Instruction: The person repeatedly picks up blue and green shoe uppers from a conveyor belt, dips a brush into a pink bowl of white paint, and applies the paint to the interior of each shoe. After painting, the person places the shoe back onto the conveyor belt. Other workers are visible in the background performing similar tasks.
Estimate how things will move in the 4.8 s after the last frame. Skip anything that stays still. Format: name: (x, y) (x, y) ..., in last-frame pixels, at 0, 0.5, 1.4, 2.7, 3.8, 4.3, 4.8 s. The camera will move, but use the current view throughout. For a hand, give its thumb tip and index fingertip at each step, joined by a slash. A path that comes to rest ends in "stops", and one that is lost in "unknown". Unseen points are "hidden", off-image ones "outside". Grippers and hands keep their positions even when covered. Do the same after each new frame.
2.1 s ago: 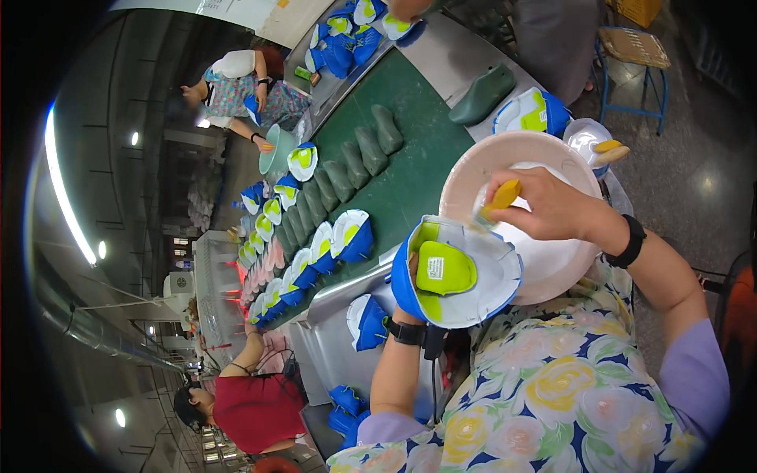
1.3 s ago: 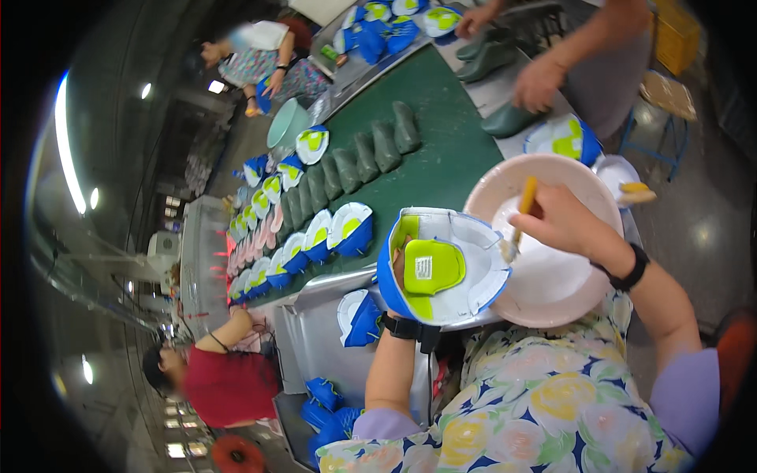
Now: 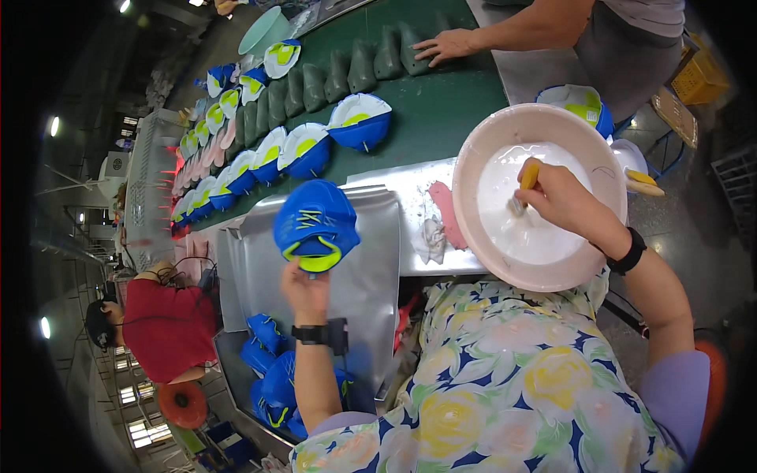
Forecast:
yellow-handled brush: (525, 187) (547, 188) (566, 143) (536, 164) (555, 171) (568, 152) (577, 152)
blue and green shoe upper: (316, 225) (364, 245) (450, 158) (470, 237) (511, 194) (536, 211) (532, 198)
left hand: (308, 259)/(309, 245) (348, 256)/(347, 237) (424, 154)/(424, 128) (453, 183)/(480, 180) (489, 187)/(512, 191) (483, 171)/(506, 162) (468, 146)/(493, 143)
right hand: (518, 201)/(525, 191) (546, 197)/(549, 188) (562, 139)/(566, 137) (534, 172)/(541, 160) (561, 190)/(561, 176) (564, 166)/(567, 153) (577, 171)/(582, 158)

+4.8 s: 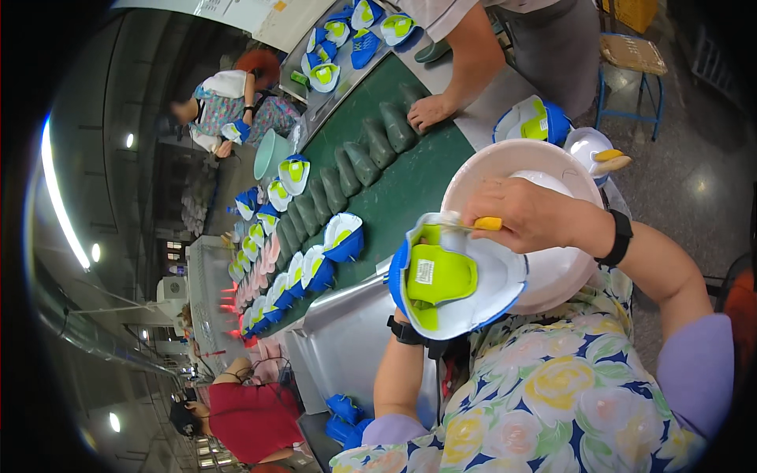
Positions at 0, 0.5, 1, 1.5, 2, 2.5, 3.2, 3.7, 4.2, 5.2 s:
yellow-handled brush: (471, 222) (471, 199) (538, 205) (549, 205) (533, 232) (554, 221) (517, 207) (511, 226) (532, 198) (514, 179)
blue and green shoe upper: (457, 276) (441, 264) (371, 211) (358, 232) stops
blue and green shoe upper: hidden hidden hidden (364, 429) (364, 429) (384, 410) (422, 325) (399, 308) (352, 338) hidden
blue and green shoe upper: hidden hidden hidden hidden (372, 407) (373, 378) (429, 293) stops
left hand: (405, 246)/(429, 230) (397, 237)/(424, 221) (379, 225)/(369, 217) (319, 389)/(300, 397) (348, 401)/(354, 400) (397, 407)/(382, 389) (414, 341)/(405, 317) (392, 331)/(385, 313) (346, 346)/(331, 339) unknown
right hand: (481, 238)/(476, 226) (471, 209)/(477, 195) (538, 204)/(541, 198) (551, 195)/(550, 193) (534, 225)/(532, 218) (555, 217)/(554, 210) (515, 213)/(519, 205) (509, 240)/(512, 229) (532, 210)/(530, 198) (507, 179)/(514, 176)

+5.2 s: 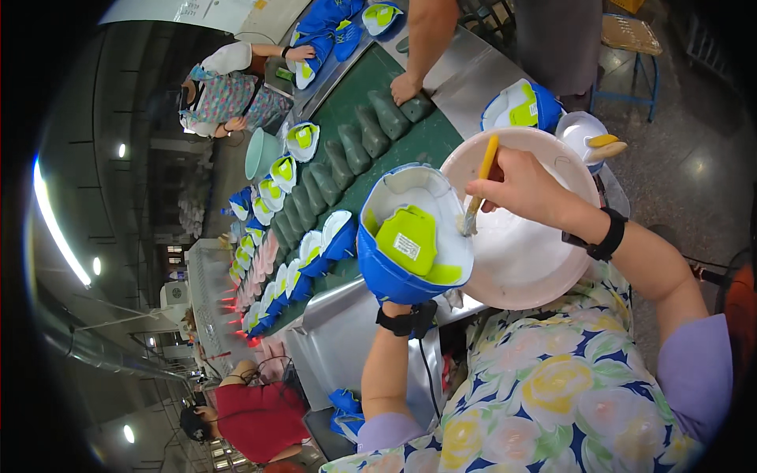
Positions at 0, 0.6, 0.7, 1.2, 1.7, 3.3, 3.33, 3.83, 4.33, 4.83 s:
yellow-handled brush: (479, 186) (484, 187) (475, 191) (467, 183) (477, 181) (487, 231) (493, 239) (474, 171) (500, 161) (509, 171)
blue and green shoe upper: hidden (411, 233) (424, 252) (451, 242) (431, 247) (354, 213) stops
blue and green shoe upper: (398, 305) (398, 305) (398, 305) (398, 305) hidden (399, 338) (399, 337) (426, 255) (436, 209) (424, 208)
right hand: (470, 187)/(481, 182) (483, 200)/(481, 183) (474, 211)/(471, 195) (467, 200)/(466, 181) (474, 195)/(476, 176) (497, 240)/(496, 229) (503, 251)/(499, 241) (480, 185)/(481, 170) (492, 162)/(504, 156) (504, 176)/(502, 163)

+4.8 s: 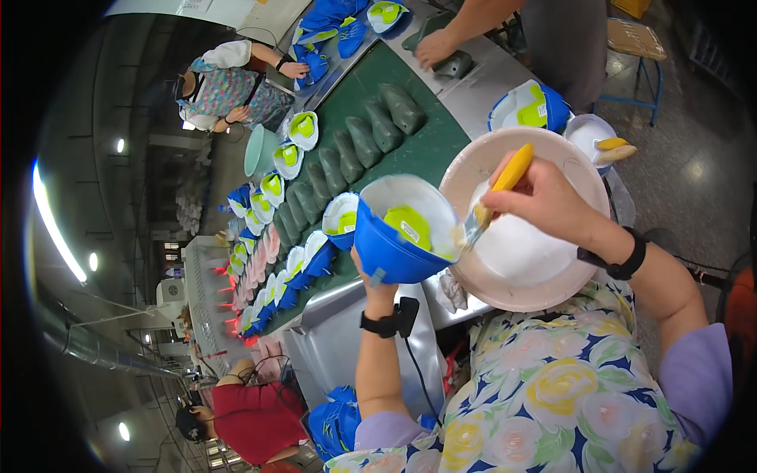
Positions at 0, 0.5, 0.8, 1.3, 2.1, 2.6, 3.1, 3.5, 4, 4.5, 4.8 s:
yellow-handled brush: (493, 195) (442, 213) (489, 189) (499, 180) (557, 171) (550, 178) (551, 188) (549, 196) (512, 187) (506, 204) (526, 214)
blue and green shoe upper: (407, 229) (465, 273) (462, 250) (453, 244) (382, 192) (367, 212) stops
blue and green shoe upper: hidden hidden hidden hidden hidden (336, 433) (347, 430) (357, 380) (358, 287) (426, 279) (426, 281)
blue and green shoe upper: hidden hidden hidden hidden hidden hidden hidden (389, 377) (384, 343) (380, 309) (380, 309)
blue and green shoe upper: hidden hidden hidden hidden hidden hidden hidden (336, 404) (326, 337) (337, 332) (337, 332)
left hand: (385, 234)/(379, 213) (436, 245)/(456, 229) (422, 231)/(439, 214) (412, 232)/(425, 210) (388, 213)/(369, 201) (374, 393)/(353, 383) (348, 425)/(335, 425) (373, 377)/(363, 365) (364, 311)/(354, 288) (425, 312)/(405, 278) (425, 310)/(394, 276)
right hand: (487, 201)/(487, 186) (442, 231)/(439, 212) (489, 201)/(485, 186) (492, 191)/(494, 172) (557, 167)/(559, 156) (549, 171)/(547, 165) (549, 182)/(547, 176) (551, 193)/(548, 183) (510, 197)/(516, 186) (506, 214)/(508, 202) (528, 224)/(527, 211)

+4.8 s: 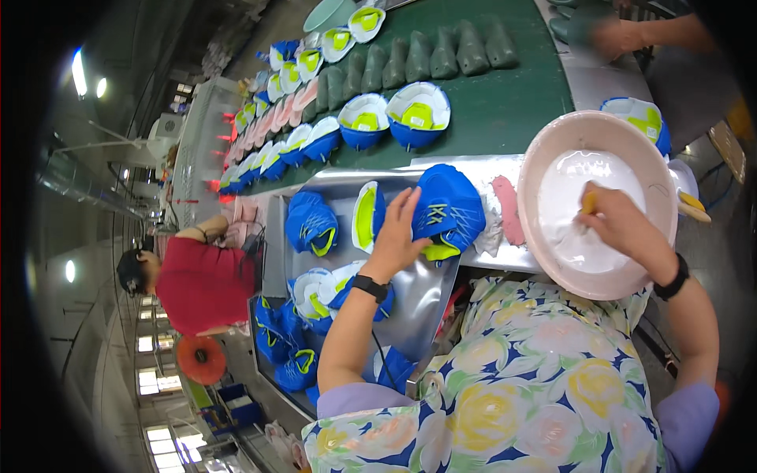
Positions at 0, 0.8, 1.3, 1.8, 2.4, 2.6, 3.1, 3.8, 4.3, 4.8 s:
yellow-handled brush: (585, 209) (622, 140) (627, 146) (613, 171) (592, 185) (606, 154) (627, 154) (648, 157) (642, 194) (588, 191)
blue and green shoe upper: (447, 213) (488, 187) (536, 144) (525, 130) (546, 230) (548, 211) (565, 204) (489, 121) (453, 103) (453, 103)
blue and green shoe upper: (368, 215) (368, 215) (368, 215) (368, 215) (368, 215) (368, 215) (368, 215) (368, 215) (368, 215) (392, 221)
left hand: (427, 242)/(417, 190) (471, 133)/(487, 133) (488, 108)/(503, 91) (495, 122)/(492, 94) (527, 173)/(548, 174) (525, 160)/(548, 164) (543, 142)/(564, 148) (467, 118)/(469, 109) (397, 138)/(388, 115) (385, 231)/(384, 226)
right hand: (582, 219)/(588, 207) (619, 152)/(623, 136) (625, 143)/(629, 144) (611, 171)/(611, 166) (595, 203)/(596, 192) (603, 168)/(612, 155) (624, 168)/(631, 156) (646, 164)/(651, 153) (642, 196)/(643, 189) (583, 216)/(588, 201)

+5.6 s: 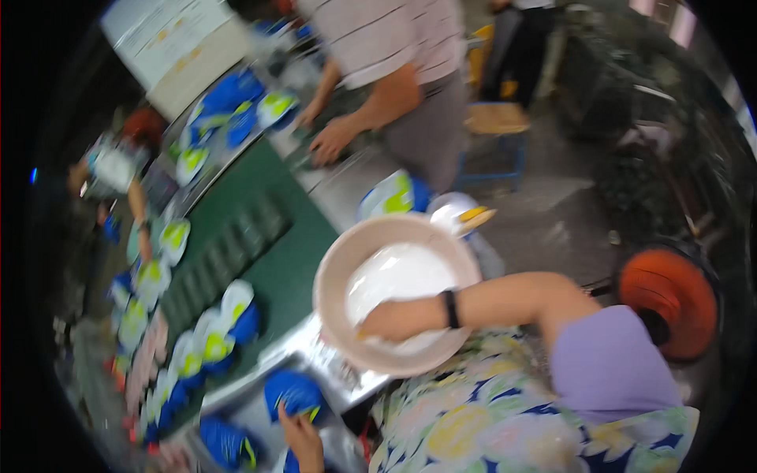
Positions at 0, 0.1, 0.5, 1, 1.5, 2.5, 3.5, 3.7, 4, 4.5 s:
yellow-handled brush: (361, 332) (372, 302) (374, 304) (314, 276) (347, 280) (334, 333) (354, 284) (369, 274) (359, 336) (361, 286)
blue and green shoe upper: (295, 396) (286, 398) (291, 411) (298, 350) (281, 316) (343, 360) (317, 330) (303, 331) (281, 324) (278, 337)
left hand: (302, 416)/(291, 403) (304, 420)/(290, 406) (297, 415)/(289, 393) (274, 342)/(274, 317) (265, 337)/(241, 315) (300, 338)/(321, 320) (284, 326)/(295, 305) (279, 331)/(287, 311) (273, 341)/(269, 320) (275, 335)/(268, 313)
right hand: (383, 337)/(364, 334) (391, 314)/(375, 312) (377, 310)/(377, 300) (318, 289)/(318, 270) (338, 287)/(345, 281) (342, 346)/(334, 338) (358, 294)/(353, 280) (372, 287)/(364, 268) (362, 347)/(357, 331) (358, 301)/(354, 286)

